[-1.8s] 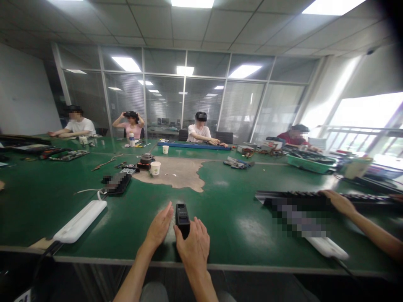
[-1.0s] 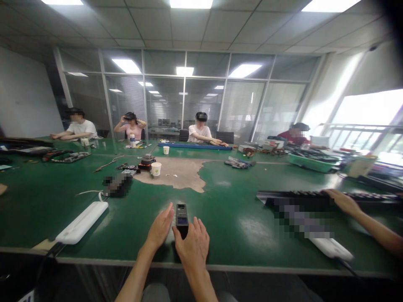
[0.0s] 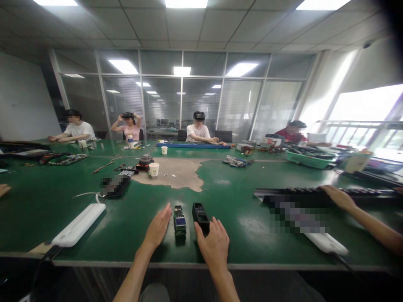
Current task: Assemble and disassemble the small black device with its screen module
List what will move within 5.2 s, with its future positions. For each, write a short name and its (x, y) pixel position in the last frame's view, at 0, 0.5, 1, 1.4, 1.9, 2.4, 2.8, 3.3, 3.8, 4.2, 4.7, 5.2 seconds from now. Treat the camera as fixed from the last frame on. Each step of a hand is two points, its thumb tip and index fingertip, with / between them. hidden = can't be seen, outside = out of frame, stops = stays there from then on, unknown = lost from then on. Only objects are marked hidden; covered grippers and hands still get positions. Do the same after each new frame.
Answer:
black plastic device casing: (201, 218) (200, 219) (199, 216) (182, 211) (180, 219) (180, 219) (179, 217) (197, 211) (200, 218) (201, 219) (192, 211) (180, 214)
right hand: (197, 224)/(208, 222) (196, 228)/(212, 219) (197, 223)/(205, 221) (181, 218)/(189, 215) (178, 226)/(186, 223) (176, 228)/(186, 220) (176, 224)/(184, 218) (193, 217)/(202, 213) (197, 226)/(207, 221) (195, 227)/(211, 220) (190, 219)/(197, 216) (177, 220)/(186, 217)

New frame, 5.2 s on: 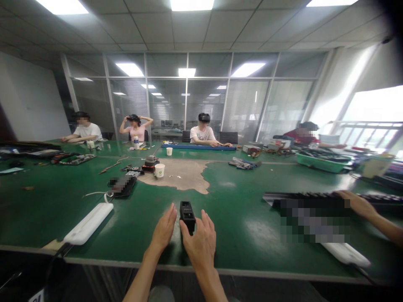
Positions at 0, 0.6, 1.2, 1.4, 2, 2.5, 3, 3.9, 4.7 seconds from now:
black plastic device casing: (187, 216) (187, 222) (186, 218) (191, 212) (208, 222) (208, 222) (209, 223) (187, 219) (187, 222)
right hand: (185, 223)/(193, 219) (183, 231)/(195, 222) (183, 226)/(191, 222) (188, 221)/(196, 216) (204, 230)/(214, 227) (203, 231)/(220, 224) (205, 230)/(215, 227) (183, 225)/(192, 224) (183, 230)/(192, 224)

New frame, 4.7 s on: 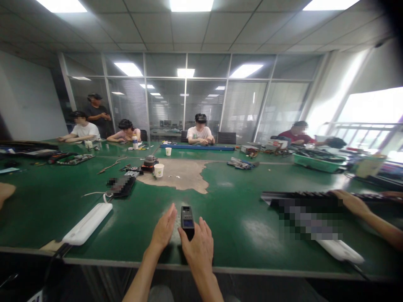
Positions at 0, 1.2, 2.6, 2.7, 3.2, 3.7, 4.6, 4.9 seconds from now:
black plastic device casing: (187, 221) (209, 223) (190, 215) (189, 216) (188, 223) (188, 223) (205, 223) (205, 224)
right hand: (183, 229)/(192, 224) (205, 230)/(218, 223) (188, 222)/(195, 215) (186, 222)/(194, 215) (185, 229)/(193, 221) (184, 233)/(195, 225) (202, 230)/(211, 226) (202, 233)/(214, 228)

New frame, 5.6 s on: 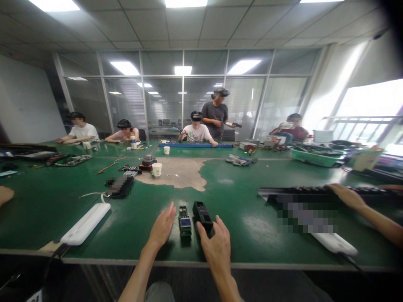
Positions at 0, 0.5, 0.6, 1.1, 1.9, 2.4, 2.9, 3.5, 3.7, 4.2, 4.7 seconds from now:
black plastic device casing: (203, 217) (185, 213) (185, 214) (184, 220) (184, 217) (204, 211) (204, 219) (206, 220) (205, 220) (187, 211) (184, 217)
right hand: (200, 224)/(208, 222) (183, 221)/(192, 218) (182, 221)/(191, 218) (182, 227)/(191, 224) (182, 224)/(189, 220) (201, 220)/(208, 216) (202, 227)/(213, 223) (201, 228)/(215, 222) (203, 227)/(212, 223) (185, 216)/(193, 215) (182, 223)/(190, 220)

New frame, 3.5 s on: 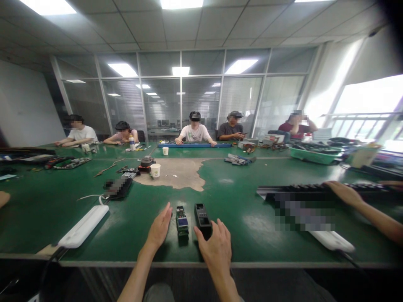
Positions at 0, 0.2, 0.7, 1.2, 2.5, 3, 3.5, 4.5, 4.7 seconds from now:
black plastic device casing: (203, 220) (202, 220) (183, 212) (181, 217) (179, 218) (199, 210) (202, 220) (203, 220) (202, 217)
right hand: (198, 228)/(212, 222) (199, 227)/(209, 223) (182, 217)/(190, 216) (178, 223)/(187, 220) (177, 226)/(184, 220) (195, 218)/(204, 213) (199, 226)/(208, 220) (202, 227)/(211, 220) (201, 222)/(208, 217)

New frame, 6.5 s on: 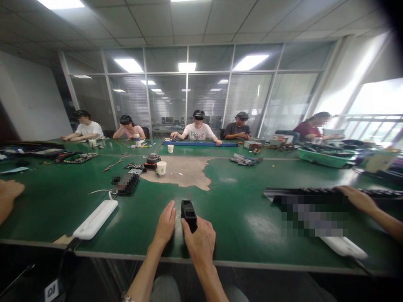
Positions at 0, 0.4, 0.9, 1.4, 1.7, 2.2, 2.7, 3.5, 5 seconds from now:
black plastic device casing: (188, 215) (207, 211) (209, 218) (210, 220) (211, 219) (190, 209) (187, 216) (187, 219) (207, 220)
left hand: (175, 210)/(176, 202) (175, 214)/(176, 205) (183, 217)/(181, 207) (184, 218)/(184, 209) (185, 218)/(184, 209) (179, 217)/(181, 208) (176, 216)/(179, 206) (178, 215)/(181, 207) (182, 218)/(183, 210)
right hand: (186, 219)/(192, 218) (204, 217)/(210, 215) (206, 226)/(217, 222) (207, 227)/(218, 220) (207, 225)/(217, 220) (190, 213)/(195, 211) (184, 222)/(192, 217) (184, 225)/(193, 218) (205, 227)/(215, 221)

